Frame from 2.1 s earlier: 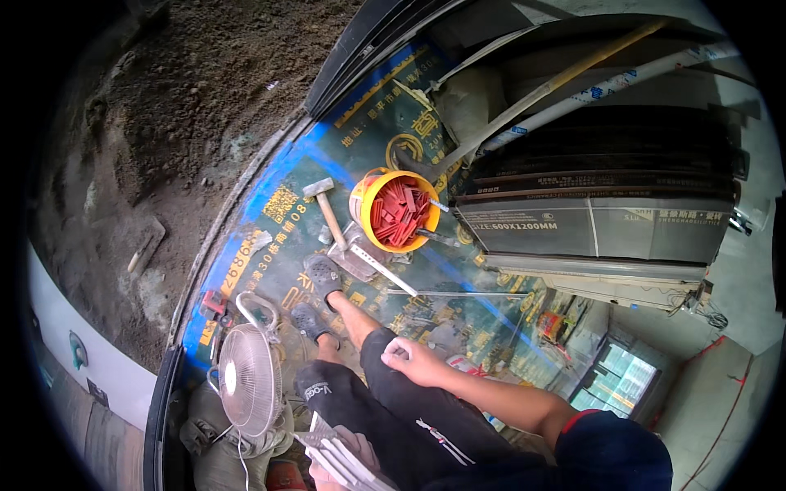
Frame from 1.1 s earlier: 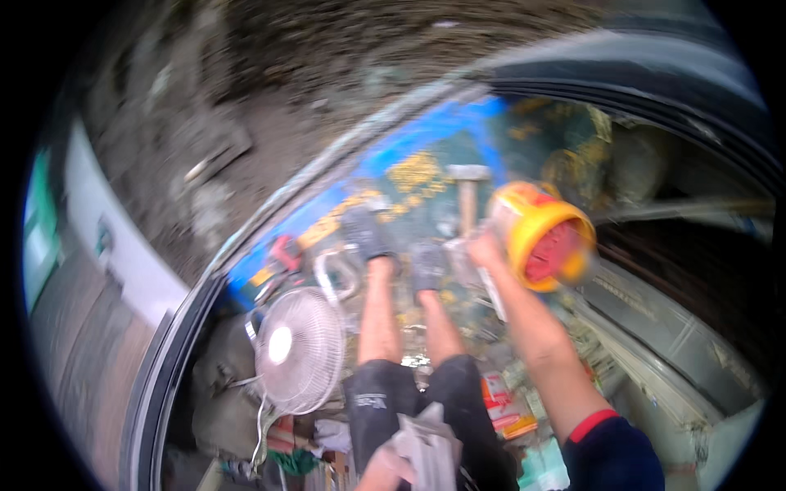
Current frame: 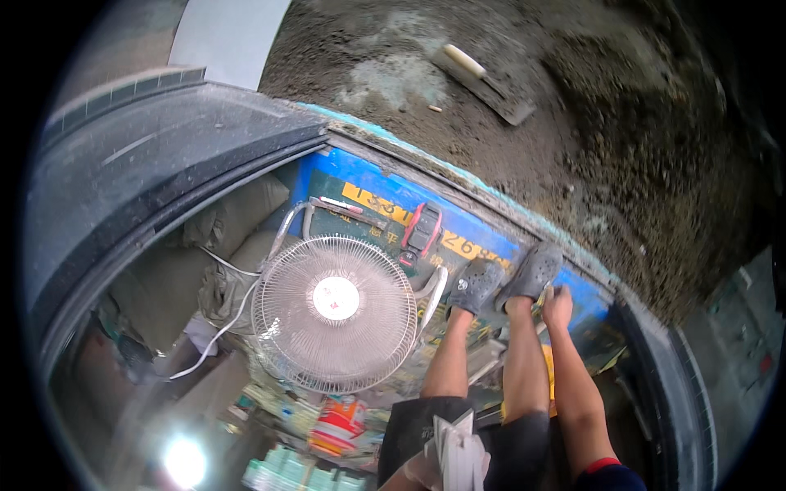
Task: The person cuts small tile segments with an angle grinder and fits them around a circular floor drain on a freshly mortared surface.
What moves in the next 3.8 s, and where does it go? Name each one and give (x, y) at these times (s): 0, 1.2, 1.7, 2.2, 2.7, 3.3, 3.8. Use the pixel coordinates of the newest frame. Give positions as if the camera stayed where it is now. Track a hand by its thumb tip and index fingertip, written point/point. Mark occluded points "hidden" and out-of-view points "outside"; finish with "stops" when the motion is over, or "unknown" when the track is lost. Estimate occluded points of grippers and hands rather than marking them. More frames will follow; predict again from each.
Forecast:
steel chisel: (549, 293) (730, 228) (716, 136) hidden hidden hidden hidden
stack of cut white tile pieces: (457, 453) (481, 421) outside outside (250, 6) (240, 23) (243, 25)
left hand: (448, 473)/(489, 439) (476, 392)/(501, 403) (201, 16)/outside outside (245, 2)/(244, 13) (238, 16)/(238, 27) (244, 18)/(241, 30)
right hand: (543, 293)/(548, 295) (704, 266)/(697, 286) (717, 164)/(721, 182) unknown

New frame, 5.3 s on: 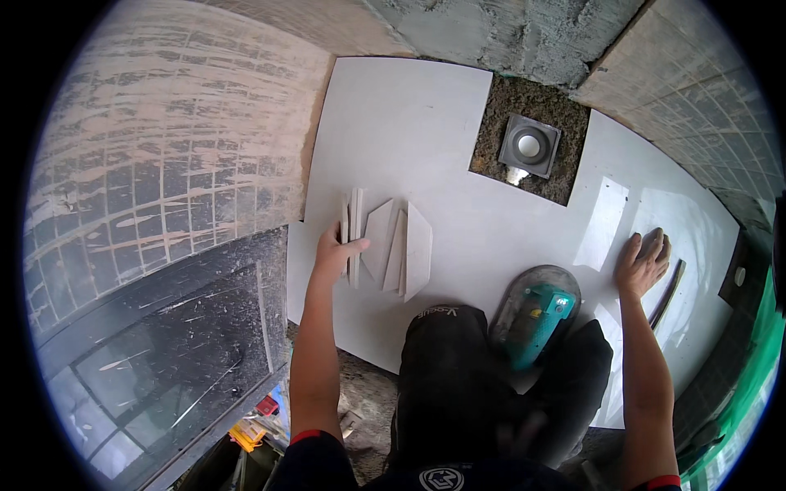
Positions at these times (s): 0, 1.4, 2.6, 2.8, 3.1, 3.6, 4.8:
stack of cut white tile pieces: (355, 233) (341, 218) (648, 240) (638, 255) stops
white trapezoid tile piece: (418, 249) (418, 249) (418, 249) (418, 249) (418, 249) (471, 226) (524, 183)
left hand: (366, 242)/(355, 230) (356, 239)/(328, 228) (651, 268)/(633, 233) (536, 239)/(523, 235) (399, 256)/(383, 258) (477, 210)/(434, 201) (512, 195)/(519, 166)
right hand: (638, 237)/(662, 230) (637, 237)/(662, 231) (665, 252)/(677, 245) stops

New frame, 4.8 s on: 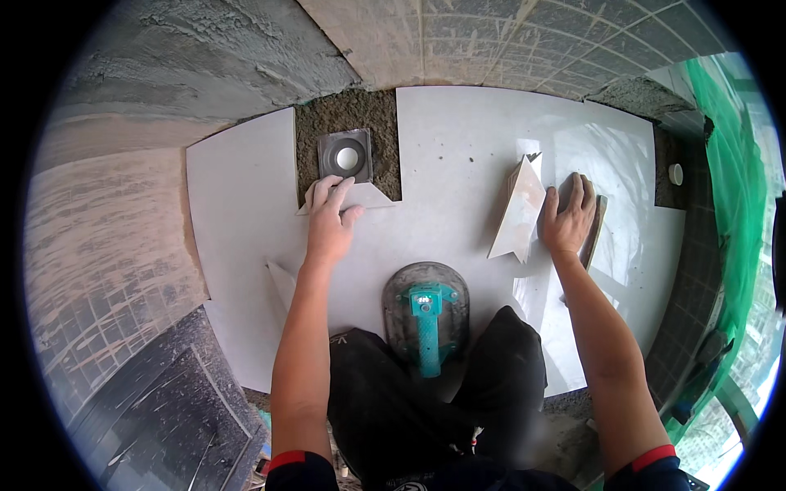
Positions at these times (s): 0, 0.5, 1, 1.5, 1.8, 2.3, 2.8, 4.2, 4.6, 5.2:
stack of cut white tile pieces: (517, 211) (517, 211) (517, 211) (517, 211) (517, 211) (517, 211) (517, 211) (525, 195) (518, 210) (518, 210)
white trapezoid tile piece: (356, 196) (356, 197) (355, 196) (352, 197) (350, 198) (349, 204) (339, 259) (345, 262) stops
left hand: (357, 210)/(351, 181) (363, 211)/(353, 181) (363, 210)/(353, 180) (357, 209)/(342, 176) (329, 219)/(316, 188) (325, 224)/(313, 199) (335, 275)/(323, 255) (527, 207)/(520, 174) (461, 326)/(460, 310) (404, 229)/(347, 217)

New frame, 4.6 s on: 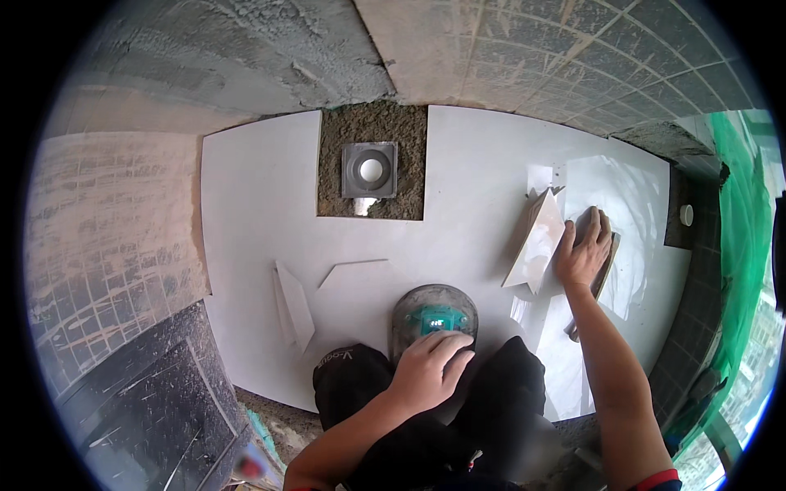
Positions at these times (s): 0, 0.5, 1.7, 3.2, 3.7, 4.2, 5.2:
white trapezoid tile piece: (296, 304) (296, 304) (296, 304) (418, 155) (419, 162) stops
left hand: (471, 351)/(471, 336) (421, 249)/(365, 230) (385, 322)/(379, 304) (410, 188)/(433, 173) (400, 174)/(417, 146) (418, 168)/(393, 131) (425, 174)/(396, 164)

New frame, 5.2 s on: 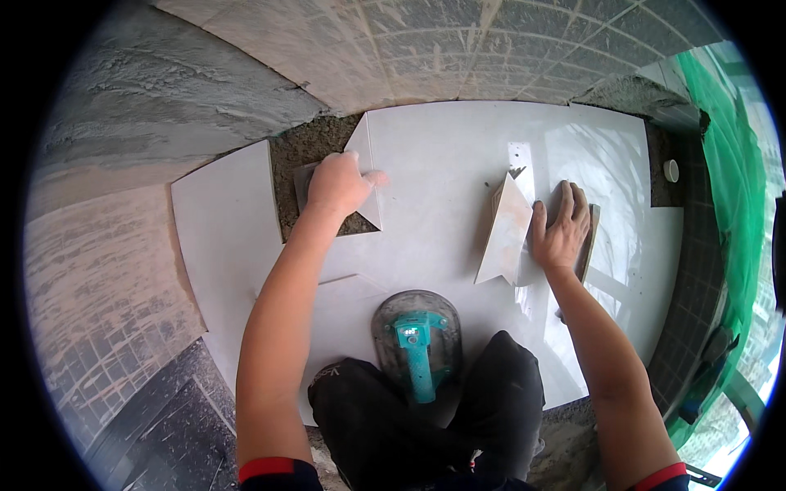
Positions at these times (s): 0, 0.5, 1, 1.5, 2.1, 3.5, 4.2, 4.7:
white trapezoid tile piece: (365, 169) (366, 170) (363, 172) (363, 172) (368, 165) (336, 227) (328, 228) (340, 220)
left hand: (380, 180)/(350, 176) (379, 172)/(349, 163) (353, 160)/(334, 173) (358, 226)/(347, 231) (369, 164)/(357, 177) (337, 245)/(333, 208) (359, 235)/(349, 207) (340, 239)/(334, 207)

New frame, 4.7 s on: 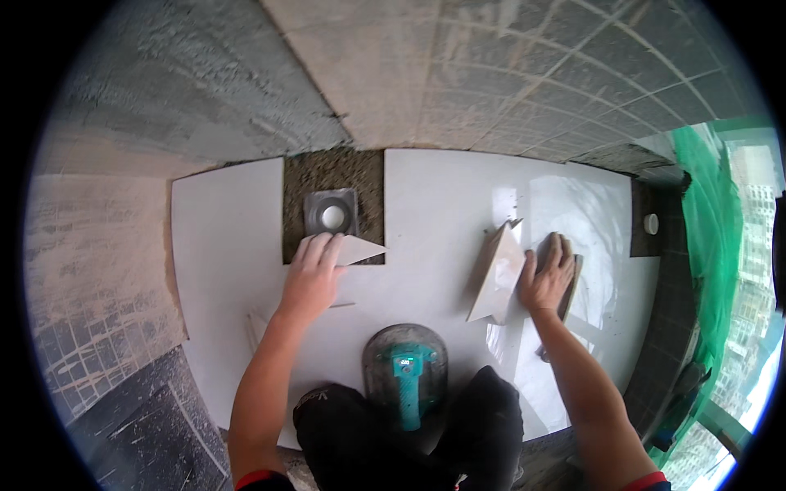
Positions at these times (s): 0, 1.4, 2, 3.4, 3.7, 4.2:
white trapezoid tile piece: (348, 250) (374, 204) (368, 210) stops
white trapezoid tile piece: (259, 330) (259, 330) (259, 330) (279, 212) (282, 207) (283, 204)
left hand: (341, 268)/(340, 237) (385, 196)/(361, 190) (246, 262)/(244, 266) (307, 219)/(283, 219) (307, 207)/(283, 207) (302, 208)/(279, 210)

